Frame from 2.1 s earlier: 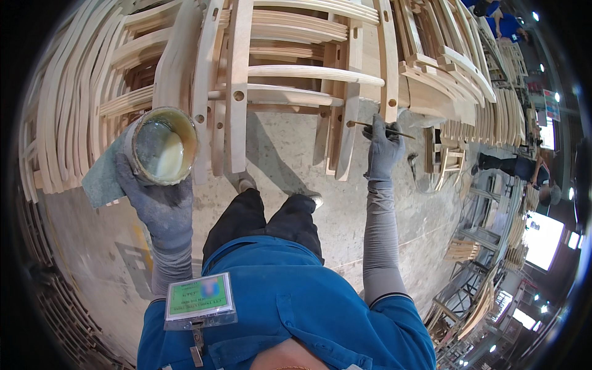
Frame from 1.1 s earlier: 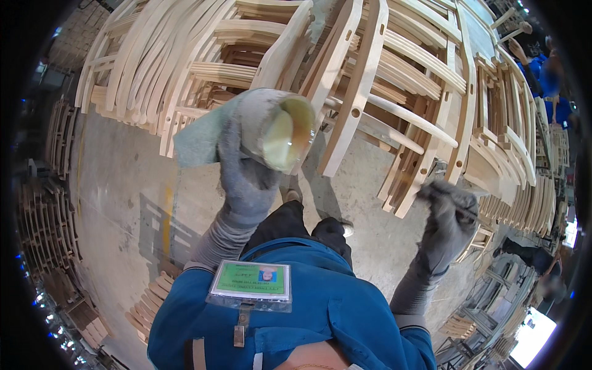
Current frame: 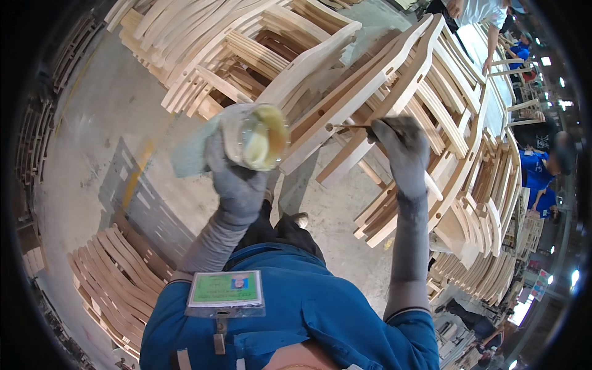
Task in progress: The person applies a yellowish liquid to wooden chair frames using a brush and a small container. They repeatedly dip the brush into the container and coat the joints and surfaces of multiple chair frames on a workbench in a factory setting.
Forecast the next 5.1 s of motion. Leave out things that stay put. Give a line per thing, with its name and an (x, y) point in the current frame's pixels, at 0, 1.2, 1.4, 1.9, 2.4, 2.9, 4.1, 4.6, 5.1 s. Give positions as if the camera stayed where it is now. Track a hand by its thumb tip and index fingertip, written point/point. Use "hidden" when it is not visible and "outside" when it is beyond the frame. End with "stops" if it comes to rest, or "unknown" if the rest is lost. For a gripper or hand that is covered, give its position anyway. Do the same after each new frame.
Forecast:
small round glue container: (254, 137) (204, 152) (203, 152) (312, 158) (354, 137) (390, 104) (306, 143) (307, 153) (385, 111)
thin wooden glue brush: (368, 127) (346, 118) (353, 123) (394, 215) (404, 226) (446, 163) (413, 63) (407, 64) (469, 115)
gray-green cloth: (194, 152) (151, 174) (151, 169) (226, 153) (255, 130) (333, 115) (266, 152) (268, 167) (340, 108)
left hand: (271, 159)/(231, 125) (217, 164)/(175, 147) (209, 166)/(180, 144) (267, 155)/(295, 114) (341, 169)/(310, 101) (362, 106)/(367, 80) (315, 151)/(296, 125) (317, 158)/(302, 130) (372, 113)/(365, 88)
right hand: (384, 131)/(384, 129) (335, 120)/(342, 120) (347, 119)/(350, 115) (375, 210)/(387, 199) (405, 249)/(418, 238) (460, 177)/(457, 167) (410, 63)/(408, 61) (401, 67)/(399, 63) (481, 119)/(480, 111)

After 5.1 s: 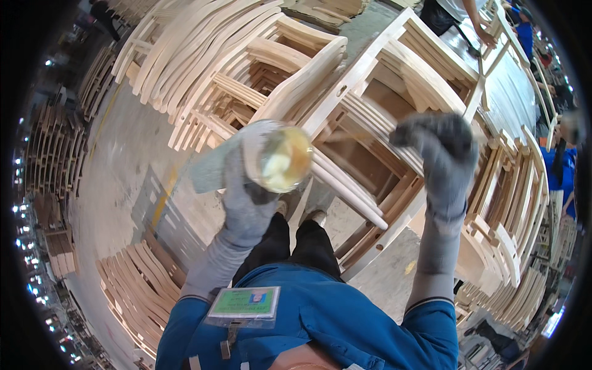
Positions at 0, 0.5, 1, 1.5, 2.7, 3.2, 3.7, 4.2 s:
small round glue container: (277, 156) (319, 135) (352, 133) (307, 113) (270, 111) (268, 110) (277, 117) (340, 170)
thin wooden glue brush: (393, 137) (348, 248) (388, 213) (463, 184) (441, 194) (447, 201) (460, 200) (448, 243)
gray-green cloth: (211, 169) (242, 152) (287, 137) (258, 104) (222, 109) (222, 107) (228, 115) (298, 159)
left hand: (247, 166)/(255, 136) (250, 140)/(290, 121) (303, 125)/(337, 115) (276, 102)/(291, 98) (236, 107)/(253, 99) (241, 110)/(250, 98) (245, 112)/(265, 100) (321, 160)/(336, 144)
right hand: (415, 139)/(418, 125) (342, 277)/(355, 276) (389, 237)/(406, 234) (459, 177)/(462, 182) (439, 190)/(443, 193) (445, 205)/(448, 202) (468, 203)/(465, 201) (455, 248)/(450, 244)

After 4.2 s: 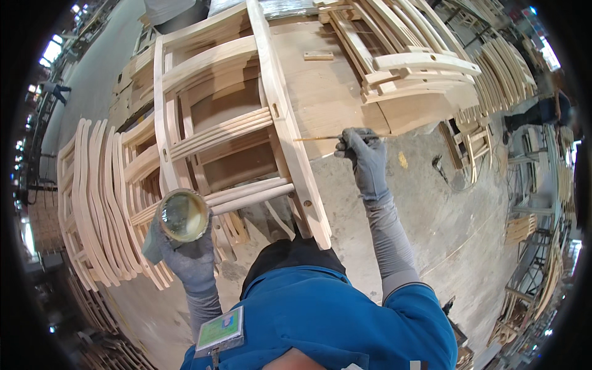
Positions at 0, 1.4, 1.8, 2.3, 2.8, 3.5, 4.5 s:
small round glue container: (183, 216) (453, 211) (500, 201) (501, 126) (418, 36) (427, 36) (452, 46)
thin wooden glue brush: (340, 137) (505, 228) (507, 230) (518, 176) (511, 92) (497, 57) (496, 56)
gray-green cloth: (154, 243) (425, 217) (486, 196) (483, 109) (403, 32) (438, 45) (474, 72)
left hand: (160, 230)/(166, 206) (452, 228)/(448, 195) (498, 195)/(500, 184) (494, 111)/(499, 112) (407, 31)/(406, 23) (433, 36)/(418, 20) (453, 58)/(449, 40)
right hand: (351, 132)/(347, 134) (509, 228)/(508, 227) (512, 232)/(510, 231) (522, 177)/(521, 178) (515, 92)/(515, 91) (501, 58)/(500, 58) (497, 56)/(497, 55)

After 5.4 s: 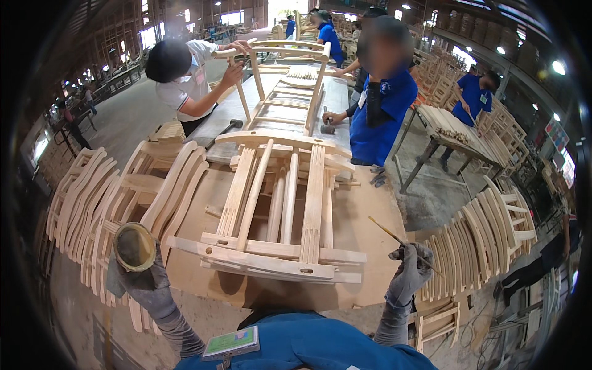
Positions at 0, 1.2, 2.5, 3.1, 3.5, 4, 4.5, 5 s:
small round glue container: (135, 247) (129, 260) (124, 263) (217, 249) (251, 242) (249, 231) (264, 235) (237, 245)
thin wooden glue brush: (404, 244) (415, 245) (442, 244) (343, 257) (318, 259) (300, 275) (319, 262) (336, 227)
gray-green cloth: (115, 276) (112, 291) (107, 294) (175, 265) (206, 257) (209, 255) (219, 251) (201, 258)
left hand: (134, 262)/(123, 242) (118, 275)/(114, 256) (122, 276)/(110, 259) (228, 270)/(192, 244) (230, 251)/(230, 227) (256, 252)/(224, 231) (232, 246)/(242, 230) (214, 249)/(224, 235)
right hand: (413, 247)/(412, 246) (426, 247)/(423, 248) (457, 253)/(447, 254) (345, 262)/(351, 251) (300, 261)/(304, 251) (314, 288)/(317, 281) (334, 265)/(340, 256) (326, 231)/(331, 232)

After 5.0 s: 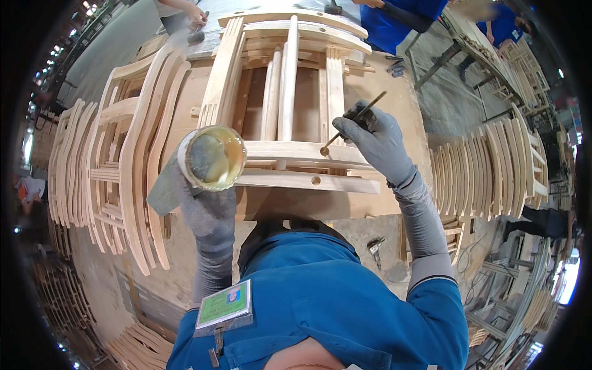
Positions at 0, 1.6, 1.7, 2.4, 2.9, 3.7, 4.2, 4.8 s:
small round glue container: (212, 158) (180, 112) (180, 110) (151, 100) (154, 92) (152, 85) (143, 94) (140, 86)
thin wooden glue brush: (354, 120) (203, 161) (202, 154) outside outside outside (176, 71) (171, 110)
gray-green cloth: (166, 190) (138, 146) (139, 142) (120, 123) (123, 112) (117, 112) (108, 134) (107, 132)
left hand: (179, 173)/(192, 147) (147, 127)/(169, 105) (150, 123)/(171, 103) (129, 111)/(139, 97) (131, 101)/(142, 87) (126, 95)/(143, 77) (112, 115)/(133, 88) (111, 112)/(131, 82)
right hand: (340, 125)/(346, 126) (207, 174)/(210, 164) (205, 174)/(208, 161) outside outside outside (168, 84)/(168, 63) (175, 121)/(173, 105)

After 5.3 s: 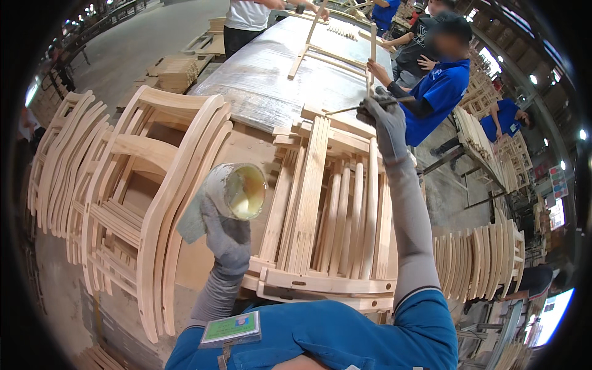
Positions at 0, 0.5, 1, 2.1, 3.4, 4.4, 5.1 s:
small round glue container: (236, 191) (220, 193) (217, 193) (225, 207) (256, 267) (216, 267) (224, 270)
thin wooden glue brush: (368, 105) (355, 96) (343, 88) (374, 147) (343, 314) (321, 290) (324, 285)
gray-green cloth: (192, 220) (181, 218) (177, 218) (175, 233) (203, 294) (171, 288) (174, 291)
left hand: (204, 204)/(214, 181) (192, 203)/(200, 187) (188, 205)/(198, 188) (189, 220)/(202, 195) (218, 286)/(226, 256) (181, 276)/(196, 254) (186, 279)/(200, 255)
right hand: (370, 98)/(368, 100) (352, 89)/(355, 93) (334, 83)/(338, 86) (376, 137)/(376, 133) (361, 321)/(364, 318) (303, 290)/(313, 288) (302, 288)/(315, 286)

